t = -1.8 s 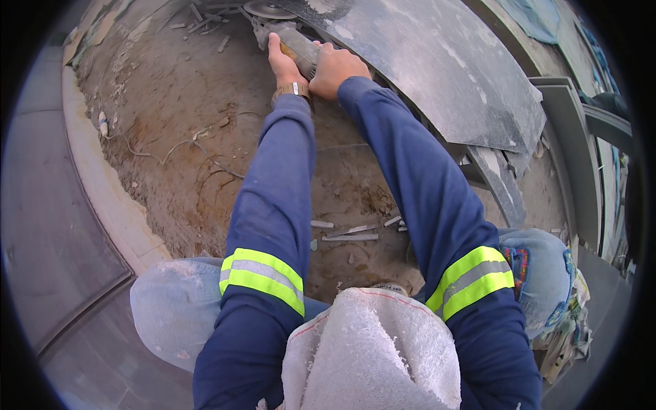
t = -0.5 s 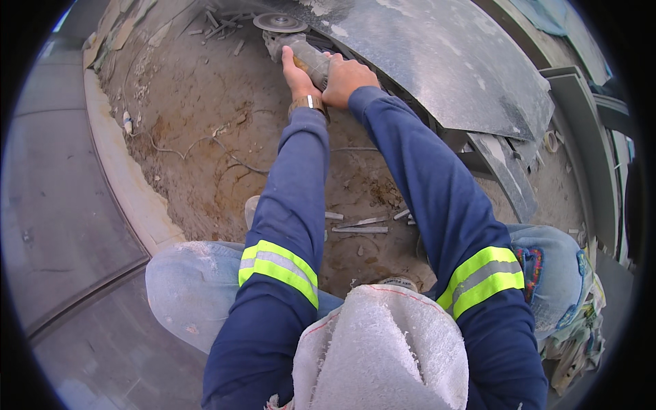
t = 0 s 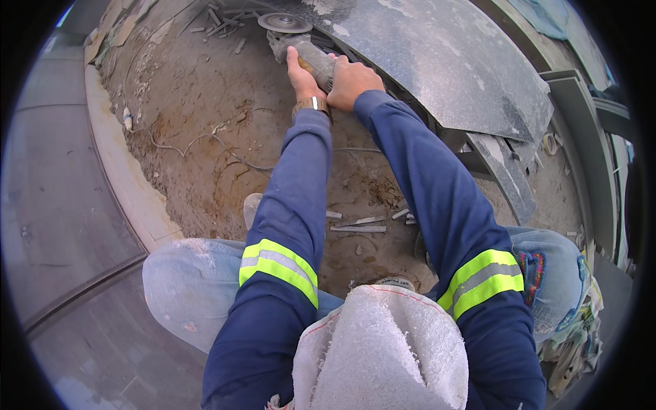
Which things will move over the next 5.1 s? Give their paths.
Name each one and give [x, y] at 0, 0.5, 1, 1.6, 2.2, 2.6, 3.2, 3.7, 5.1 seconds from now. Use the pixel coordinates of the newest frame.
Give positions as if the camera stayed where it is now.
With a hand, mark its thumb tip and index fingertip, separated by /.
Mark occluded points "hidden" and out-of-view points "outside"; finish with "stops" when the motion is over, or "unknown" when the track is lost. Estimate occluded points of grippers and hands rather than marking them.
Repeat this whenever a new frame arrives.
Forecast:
right hand: [326, 94]/[345, 67] [328, 97]/[348, 70] [326, 99]/[347, 72] [325, 95]/[342, 66] [325, 89]/[342, 61] [321, 84]/[338, 56] [327, 82]/[342, 52] [336, 90]/[347, 52] [338, 98]/[351, 56]

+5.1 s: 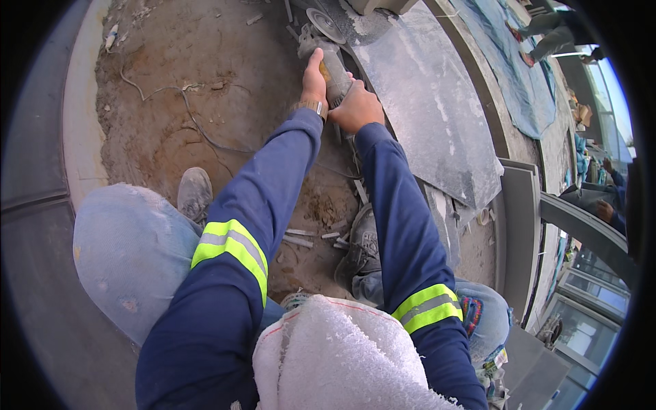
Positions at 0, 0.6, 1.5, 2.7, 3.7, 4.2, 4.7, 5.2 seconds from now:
dusty gray angle grinder: [330, 66] [324, 61] [332, 58] [335, 70] [335, 74] [338, 78] [337, 77] [334, 72]
left hand: [315, 47]/[338, 61] [313, 44]/[334, 57] [316, 40]/[336, 51] [319, 53]/[341, 66] [319, 57]/[343, 70] [320, 61]/[344, 74] [321, 61]/[344, 74] [318, 55]/[341, 68]
right hand: [328, 110]/[356, 80] [330, 103]/[354, 80] [328, 96]/[355, 78] [334, 113]/[359, 94] [336, 120]/[361, 102] [337, 124]/[362, 107] [335, 125]/[362, 106] [332, 117]/[360, 99]

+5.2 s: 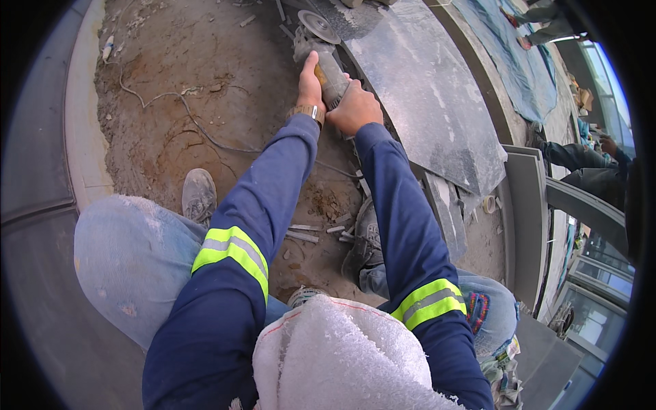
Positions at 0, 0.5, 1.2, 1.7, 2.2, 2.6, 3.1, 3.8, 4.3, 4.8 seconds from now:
dusty gray angle grinder: [327, 67] [324, 60] [325, 51] [325, 55] [327, 63] [329, 66] [330, 70] [329, 68] [325, 60] [324, 55]
left hand: [310, 51]/[333, 62] [308, 47]/[331, 55] [307, 38]/[327, 43] [310, 45]/[326, 49] [316, 58]/[330, 60] [317, 63]/[331, 65] [319, 65]/[334, 69] [319, 63]/[332, 67] [315, 54]/[329, 60] [314, 48]/[328, 53]
right hand: [328, 110]/[354, 91] [325, 102]/[352, 76] [322, 91]/[349, 66] [322, 97]/[350, 70] [331, 108]/[353, 91] [333, 115]/[355, 97] [333, 120]/[357, 100] [331, 118]/[355, 99] [324, 108]/[352, 88] [326, 98]/[350, 81]

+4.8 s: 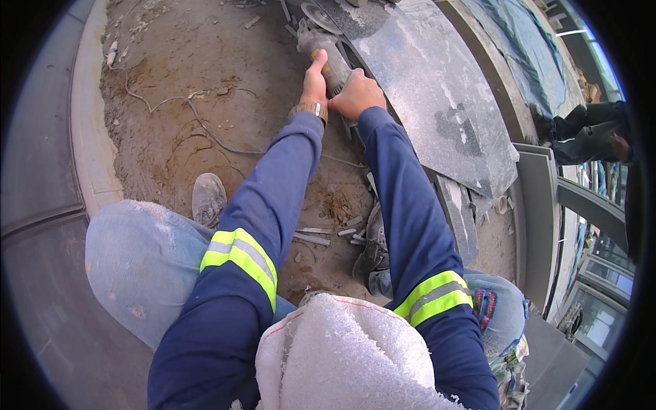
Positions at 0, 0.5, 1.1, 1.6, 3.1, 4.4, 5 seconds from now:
dusty gray angle grinder: [330, 55] [330, 56] [337, 71] [338, 75] [333, 60] [339, 78] [343, 80]
left hand: [320, 49]/[334, 53] [318, 49]/[332, 53] [325, 63]/[339, 67] [325, 68]/[341, 73] [322, 52]/[336, 57] [327, 69]/[342, 74] [330, 71]/[344, 77]
right hand: [333, 100]/[358, 81] [332, 102]/[358, 84] [341, 119]/[364, 102] [343, 125]/[365, 106] [336, 106]/[360, 87] [342, 129]/[365, 108] [345, 132]/[368, 112]

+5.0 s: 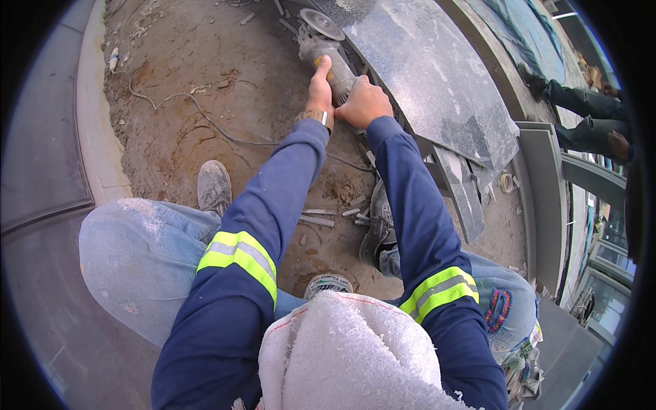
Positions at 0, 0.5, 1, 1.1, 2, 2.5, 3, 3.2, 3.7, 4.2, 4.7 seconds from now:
dusty gray angle grinder: [334, 63] [334, 59] [327, 49] [328, 48] [326, 47] [329, 47] [329, 50] [328, 49] [331, 53] [328, 50] [334, 56]
left hand: [321, 55]/[336, 60] [322, 52]/[338, 57] [317, 43]/[332, 48] [317, 41]/[331, 46] [316, 39]/[329, 44] [318, 38]/[332, 44] [318, 42]/[333, 47] stops
right hand: [339, 110]/[361, 91] [340, 107]/[361, 88] [336, 94]/[356, 76] [335, 91]/[356, 74] [330, 91]/[354, 72] [333, 90]/[355, 72] [330, 94]/[356, 75] [328, 92]/[356, 73] [330, 98]/[357, 79] [334, 94]/[357, 76] [338, 104]/[362, 84]

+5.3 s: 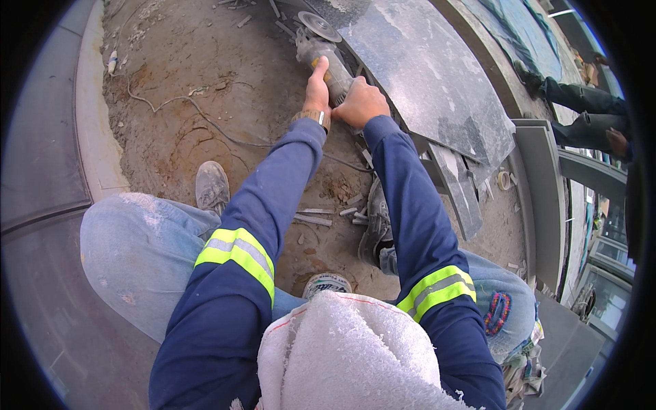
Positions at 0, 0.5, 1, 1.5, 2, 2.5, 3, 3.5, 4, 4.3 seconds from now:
left hand: [320, 56]/[335, 61] [311, 50]/[332, 55] [308, 41]/[331, 48] [307, 40]/[332, 49] [311, 49]/[337, 59] [313, 52]/[339, 61] [311, 46]/[338, 56] [310, 44]/[336, 54] [310, 38]/[332, 46] [310, 42]/[333, 51]
right hand: [337, 112]/[360, 91] [334, 106]/[357, 86] [328, 95]/[355, 74] [325, 93]/[353, 72] [332, 107]/[359, 82] [336, 112]/[360, 79] [335, 105]/[358, 75] [333, 103]/[356, 75] [326, 93]/[354, 69] [330, 99]/[356, 78]

